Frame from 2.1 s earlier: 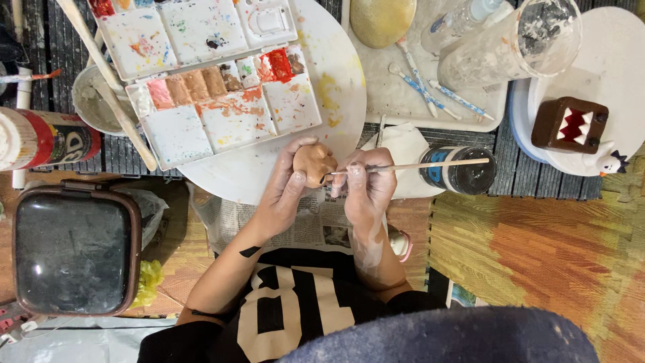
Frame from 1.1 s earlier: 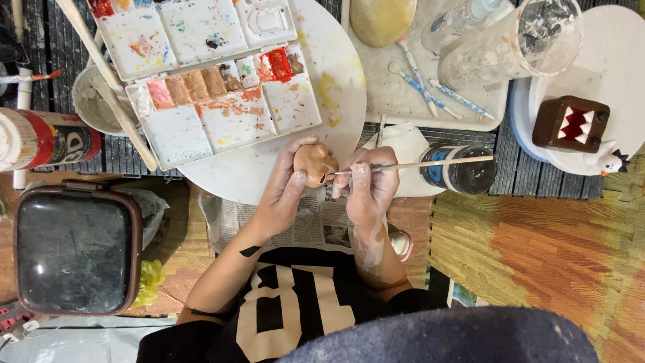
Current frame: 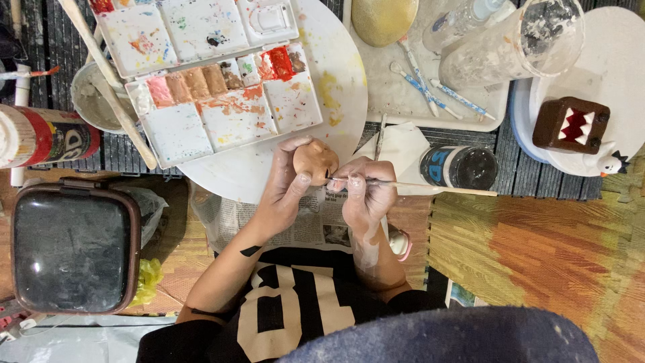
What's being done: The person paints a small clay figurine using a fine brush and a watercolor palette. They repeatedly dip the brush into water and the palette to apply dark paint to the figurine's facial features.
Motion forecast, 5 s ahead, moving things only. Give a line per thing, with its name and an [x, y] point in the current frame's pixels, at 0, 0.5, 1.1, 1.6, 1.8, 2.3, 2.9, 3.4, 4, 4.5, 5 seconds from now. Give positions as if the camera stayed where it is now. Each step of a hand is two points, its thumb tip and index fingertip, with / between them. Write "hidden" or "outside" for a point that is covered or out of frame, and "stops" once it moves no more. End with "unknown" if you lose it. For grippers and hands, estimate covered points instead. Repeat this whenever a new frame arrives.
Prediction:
tan clay figurine head: [315, 162] [315, 162] [314, 162] [299, 174] [292, 177] [283, 161] [278, 157] [280, 156] [290, 151] [288, 145] [290, 144]
fine paintbrush with pale wooden handle: [412, 186] [412, 186] [414, 181] [419, 182] [414, 178] [400, 157] [396, 152] [414, 148] [349, 42] outside outside
left hand: [307, 173]/[308, 141] [309, 172]/[309, 139] [307, 173]/[308, 139] [264, 155]/[312, 146] [260, 149]/[306, 154] [253, 149]/[298, 149] [252, 147]/[297, 148] [255, 144]/[297, 147] [268, 139]/[305, 136] stops
right hand: [354, 176]/[357, 172] [352, 177]/[357, 172] [361, 170]/[363, 166] [389, 159]/[387, 149] [392, 159]/[386, 148] [379, 147]/[374, 142] [387, 139]/[376, 130] [410, 141]/[403, 133] [332, 39]/[337, 31] outside outside

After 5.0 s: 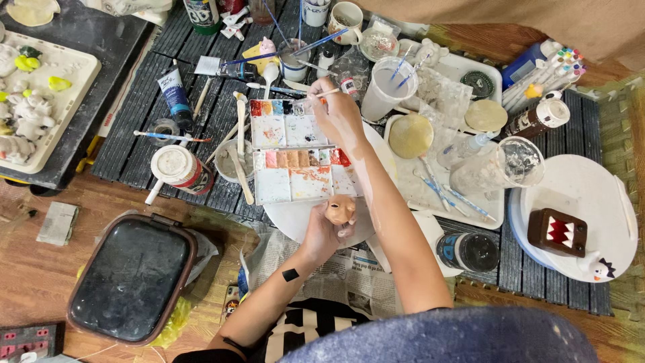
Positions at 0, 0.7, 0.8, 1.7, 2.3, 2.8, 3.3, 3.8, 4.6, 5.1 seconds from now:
fine paintbrush with pale wooden handle: [321, 95] [389, 169] [387, 195] [381, 212] [378, 213] [374, 110] [340, 84] [362, 83] [333, 89] [386, 58]
right hand: [311, 98]/[313, 95] [385, 171]/[387, 170] [400, 196]/[394, 193] [382, 209]/[375, 210] [378, 212]/[369, 215] [353, 108]/[344, 113] [317, 91]/[318, 93] [338, 80]/[336, 81] [316, 88]/[319, 89] [375, 56]/[379, 58]

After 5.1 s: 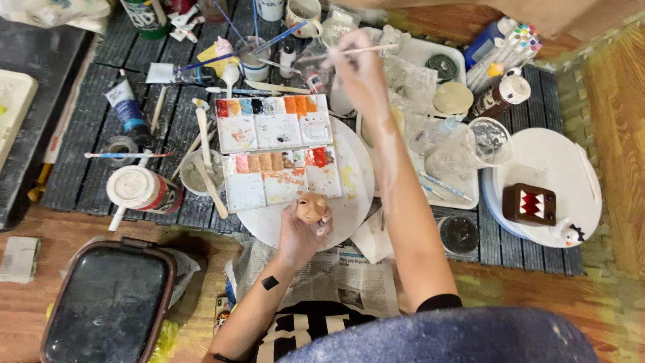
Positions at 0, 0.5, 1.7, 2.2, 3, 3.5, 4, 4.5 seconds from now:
fine paintbrush with pale wooden handle: [346, 52] [295, 33] [285, 46] [281, 76] [284, 79] [280, 83] [364, 143] [358, 192]
left hand: [295, 199]/[322, 200] [293, 201]/[318, 206] [294, 199]/[319, 206] [292, 198]/[316, 205] [294, 201]/[319, 208] [292, 203]/[318, 208] [288, 204]/[314, 208] [286, 204]/[313, 211]
right hand: [334, 51]/[339, 53] [289, 37]/[296, 34] [280, 41]/[280, 42] [276, 78]/[277, 77] [278, 79]/[278, 79] [275, 82]/[273, 78] [370, 135]/[367, 132] [371, 192]/[365, 189]

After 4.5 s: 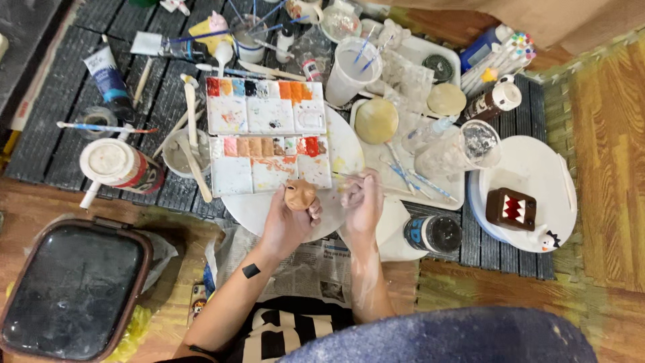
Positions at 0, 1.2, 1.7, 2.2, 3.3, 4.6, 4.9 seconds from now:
fine paintbrush with pale wooden handle: [355, 176] [351, 195] stops
right hand: [368, 177]/[361, 173] [339, 191]/[334, 192] stops

